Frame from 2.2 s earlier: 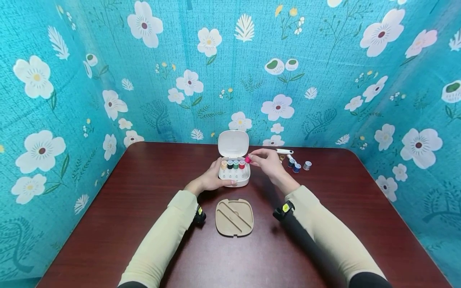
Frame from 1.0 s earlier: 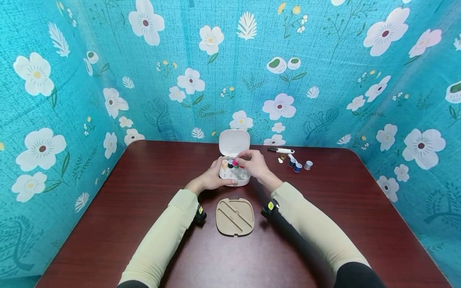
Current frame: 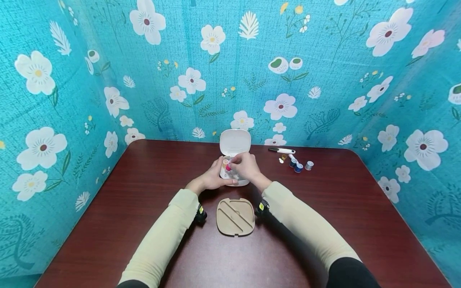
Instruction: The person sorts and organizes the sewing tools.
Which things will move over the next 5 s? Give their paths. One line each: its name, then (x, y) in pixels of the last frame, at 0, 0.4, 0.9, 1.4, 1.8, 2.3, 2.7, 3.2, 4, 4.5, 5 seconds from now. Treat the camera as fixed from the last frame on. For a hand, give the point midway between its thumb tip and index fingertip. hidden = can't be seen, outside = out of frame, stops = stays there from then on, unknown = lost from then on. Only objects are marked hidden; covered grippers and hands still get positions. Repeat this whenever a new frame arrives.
right hand: (234, 164) (232, 166) (230, 166) (229, 167) (229, 167) (228, 168) (229, 167) (233, 167) (240, 170) (245, 170) (251, 171)

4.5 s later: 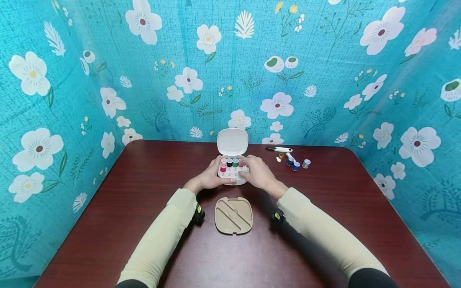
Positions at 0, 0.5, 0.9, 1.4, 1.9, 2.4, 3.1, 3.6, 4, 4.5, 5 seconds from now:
right hand: (243, 169) (248, 170) (252, 170) (262, 169) (269, 168) (281, 166) (299, 166) stops

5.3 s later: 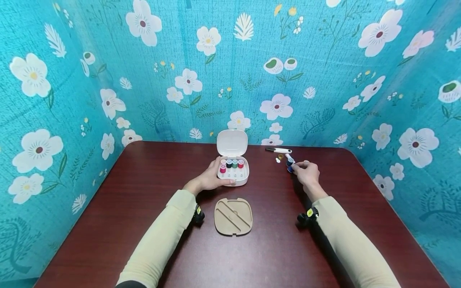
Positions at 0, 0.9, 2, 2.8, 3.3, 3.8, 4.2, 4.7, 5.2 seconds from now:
blue thread spool: (291, 169) (280, 168) (270, 170) (257, 166) (252, 166) (248, 165) (245, 165) (241, 164) (235, 165)
right hand: (298, 165) (286, 164) (276, 166) (264, 162) (258, 162) (254, 161) (251, 161) (246, 161) (241, 162)

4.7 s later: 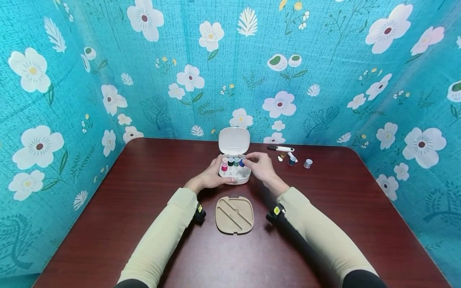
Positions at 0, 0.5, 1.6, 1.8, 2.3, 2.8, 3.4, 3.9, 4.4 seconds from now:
blue thread spool: (243, 162) (237, 163) (233, 165) stops
right hand: (248, 159) (243, 160) (237, 164) (237, 164) (235, 165) (234, 165) (234, 165) (234, 165) (238, 165)

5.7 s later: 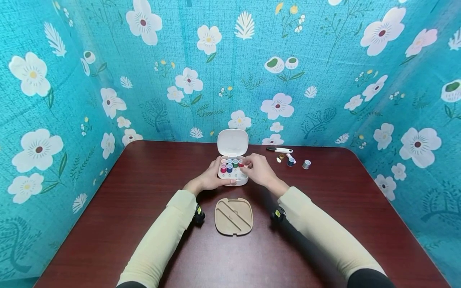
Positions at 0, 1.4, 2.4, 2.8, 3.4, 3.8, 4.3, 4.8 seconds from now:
dark teal thread spool: (290, 162) hidden (291, 161) (289, 163) (277, 164) (269, 164) (261, 163) (253, 164)
right hand: (245, 166) (280, 161) (294, 158) (294, 159) (285, 159) (277, 159) (268, 159) (259, 160)

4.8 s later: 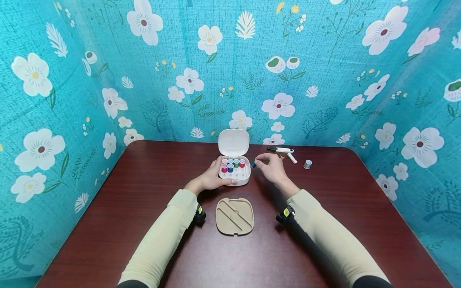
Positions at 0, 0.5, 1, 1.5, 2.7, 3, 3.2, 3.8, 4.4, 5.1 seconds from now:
dark teal thread spool: (254, 164) (244, 164) (240, 167) (236, 168) stops
right hand: (260, 160) (250, 160) (243, 162) (241, 166) (243, 164) (247, 165) (250, 166) (269, 164) (303, 157) (310, 161)

